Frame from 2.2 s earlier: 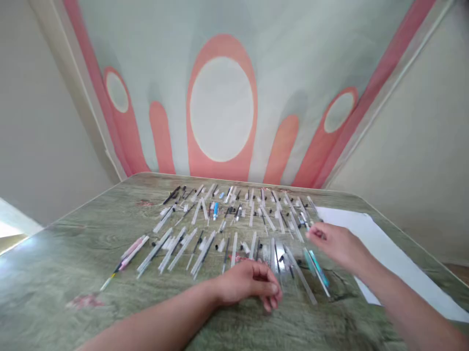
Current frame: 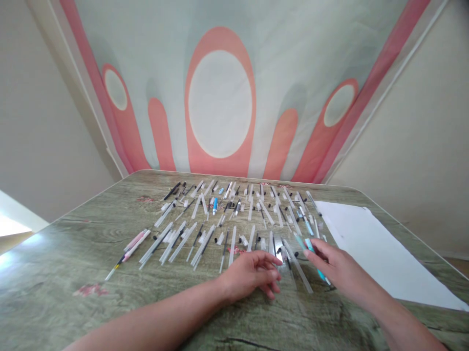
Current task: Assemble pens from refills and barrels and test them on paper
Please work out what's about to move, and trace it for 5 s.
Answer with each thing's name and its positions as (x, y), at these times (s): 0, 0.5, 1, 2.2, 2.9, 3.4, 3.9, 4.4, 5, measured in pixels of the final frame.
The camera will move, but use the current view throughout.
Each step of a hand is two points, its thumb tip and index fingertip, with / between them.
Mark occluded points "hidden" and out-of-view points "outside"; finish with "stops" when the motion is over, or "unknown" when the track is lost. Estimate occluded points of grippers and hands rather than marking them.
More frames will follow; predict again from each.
pale teal pen grip section: (300, 242) (285, 254) (274, 250) (257, 232) (258, 233) (263, 239) (258, 237) stops
turquoise pen barrel: (316, 259) (302, 268) (312, 267) stops
white pen refill: (325, 278) hidden hidden (293, 241) (292, 243) (294, 248) (289, 247) (284, 246) (284, 246)
left hand: (283, 275)/(284, 267) (279, 249)/(278, 250) (274, 248)/(274, 249) (257, 231)/(254, 232) (258, 232)/(254, 233) (267, 244)/(263, 240) (267, 243)/(263, 240) (268, 243)/(262, 240) (265, 241)/(261, 237)
right hand: (306, 251)/(313, 261) (294, 259)/(287, 249) (303, 256)/(302, 253) (314, 249)/(306, 243) (310, 251)/(300, 242) (302, 254)/(293, 247) (298, 255)/(295, 247) (298, 252)/(293, 247) (298, 254)/(293, 251)

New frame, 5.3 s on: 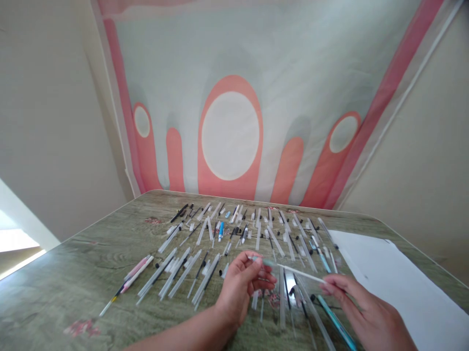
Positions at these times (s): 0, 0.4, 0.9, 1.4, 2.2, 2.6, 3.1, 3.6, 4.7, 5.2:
pale teal pen grip section: (264, 261) (262, 259) (264, 260) (265, 261) (275, 277) (276, 272) (274, 269) (274, 273) (280, 281) (283, 283)
turquoise pen barrel: (335, 320) (335, 320) (335, 320) (335, 320) (335, 320) (335, 320) (335, 287) (338, 280) (320, 291) (319, 291)
white pen refill: (303, 274) (305, 276) (306, 275) (302, 277) (302, 286) (301, 272) (298, 267) (301, 274) hidden hidden
left hand: (261, 259)/(260, 261) (257, 255)/(256, 259) (259, 255)/(258, 259) (264, 262)/(262, 261) (281, 283)/(274, 277) (279, 276)/(280, 277) (276, 273)/(275, 271) (279, 277)/(277, 275) (280, 281)/(281, 285) (279, 278)/(277, 291)
right hand: (330, 291)/(327, 283) (333, 291)/(328, 284) (332, 292)/(327, 284) (327, 291)/(324, 286) (318, 296)/(313, 290) (332, 288)/(328, 280) (338, 295)/(336, 292) (350, 288)/(339, 280) (325, 297)/(321, 286) (327, 298)/(323, 289)

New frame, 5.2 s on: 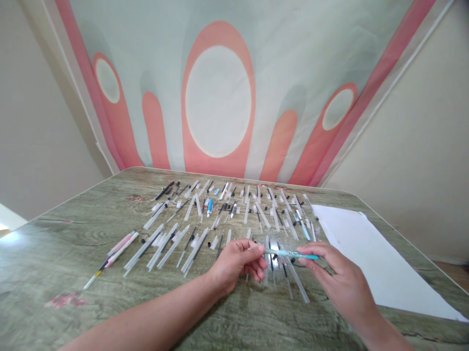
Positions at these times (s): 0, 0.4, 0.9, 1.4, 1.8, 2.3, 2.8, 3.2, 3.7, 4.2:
pale teal pen grip section: (267, 251) (263, 248) (258, 240) (258, 240) (260, 239) (258, 242) (259, 243) (258, 243) (259, 243) (302, 304)
turquoise pen barrel: (299, 255) (296, 256) (278, 263) (272, 266) (274, 267) (272, 268) (278, 281) (275, 268) (295, 252) (307, 264)
left hand: (264, 247)/(261, 258) (264, 248)/(263, 248) (259, 246)/(260, 234) (257, 238)/(265, 234) (260, 243)/(265, 233) (263, 246)/(266, 244) (262, 245)/(267, 241) (261, 244)/(264, 242) (264, 248)/(264, 244) (312, 330)/(308, 330)
right hand: (305, 260)/(302, 253) (301, 260)/(295, 258) (283, 273)/(286, 283) (277, 277)/(277, 287) (277, 276)/(277, 285) (276, 280)/(277, 288) (277, 279)/(277, 291) (277, 278)/(281, 287) (299, 257)/(296, 254) (310, 245)/(304, 256)

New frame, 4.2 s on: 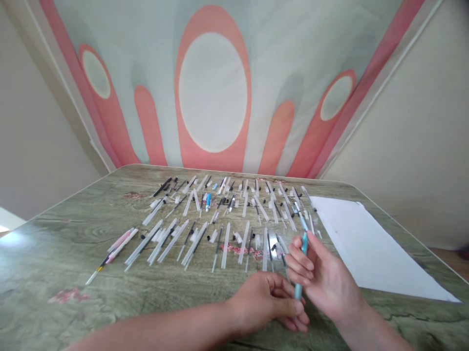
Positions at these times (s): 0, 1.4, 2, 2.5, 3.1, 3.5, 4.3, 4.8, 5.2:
pale teal pen grip section: (298, 291) (300, 298) (360, 216) (364, 238) (361, 228) (359, 232) (360, 233) (360, 233) (363, 227)
turquoise pen barrel: (303, 253) (305, 257) (418, 232) (405, 247) (396, 232) (390, 234) (388, 234) (388, 233) (389, 246)
left hand: (308, 315)/(305, 314) (309, 307)/(303, 305) (311, 319)/(308, 311) outside/(379, 290) (395, 348)/(366, 285) outside/(365, 284) outside/(367, 285) (400, 349)/(366, 285) (405, 327)/(386, 286)
right hand: (307, 235)/(300, 246) (306, 234)/(304, 250) (375, 224)/(364, 218) (362, 233)/(360, 237) (350, 226)/(349, 230) (349, 229)/(352, 237) (350, 231)/(353, 240) (350, 232)/(353, 240) (353, 225)/(349, 220)

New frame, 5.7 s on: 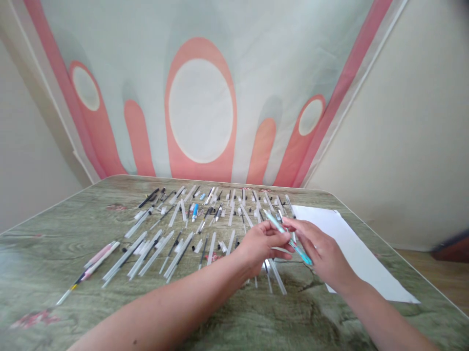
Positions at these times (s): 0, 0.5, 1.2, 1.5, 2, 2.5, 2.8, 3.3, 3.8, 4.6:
pale teal pen grip section: (274, 221) (246, 236) (252, 234) (263, 232) (294, 198) (289, 202) stops
turquoise pen barrel: (298, 249) (268, 264) (267, 261) (275, 260) (300, 211) (295, 213) stops
left hand: (293, 236)/(286, 233) (261, 249)/(261, 249) (266, 251)/(264, 250) (268, 260)/(268, 242) (267, 275)/(277, 276) (268, 280)/(279, 281) (268, 280)/(279, 282) (270, 284)/(282, 285) (257, 254)/(264, 253) (253, 249)/(261, 248)
right hand: (297, 237)/(285, 221) (276, 281)/(264, 262) (270, 265)/(269, 265) (275, 259)/(276, 264) (296, 207)/(297, 206) (295, 212)/(297, 210) (294, 210)/(296, 208) (284, 234)/(283, 236) (278, 259)/(271, 257) (274, 259)/(276, 264)

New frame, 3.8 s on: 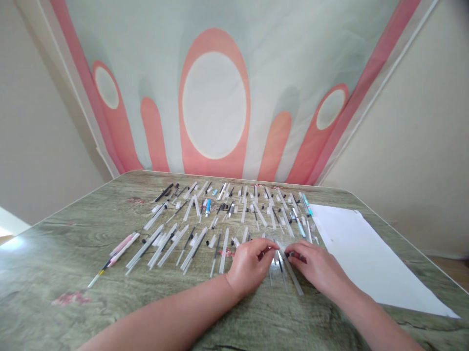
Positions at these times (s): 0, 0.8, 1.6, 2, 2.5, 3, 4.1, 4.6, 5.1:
clear pen barrel: (290, 269) (290, 269) (290, 269) (290, 269) (290, 269) (290, 269) (290, 269) (297, 278) (301, 254)
black ink refill: (281, 265) (281, 265) (281, 265) (281, 265) (281, 265) hidden (297, 248) (300, 226) (305, 221)
left hand: (273, 251)/(280, 251) (269, 247)/(277, 245) (282, 255)/(282, 249) (278, 244)/(281, 238) (282, 263)/(283, 261) (287, 277)/(287, 277) (295, 255)/(294, 257) (296, 268)/(295, 267) (296, 253)/(301, 253)
right hand: (294, 257)/(287, 255) (291, 257)/(293, 263) (293, 253)/(293, 256) (292, 254)/(291, 256) (294, 254)/(293, 258) (296, 252)/(296, 257) (299, 249)/(295, 261) (308, 235)/(300, 235) (316, 231)/(308, 231)

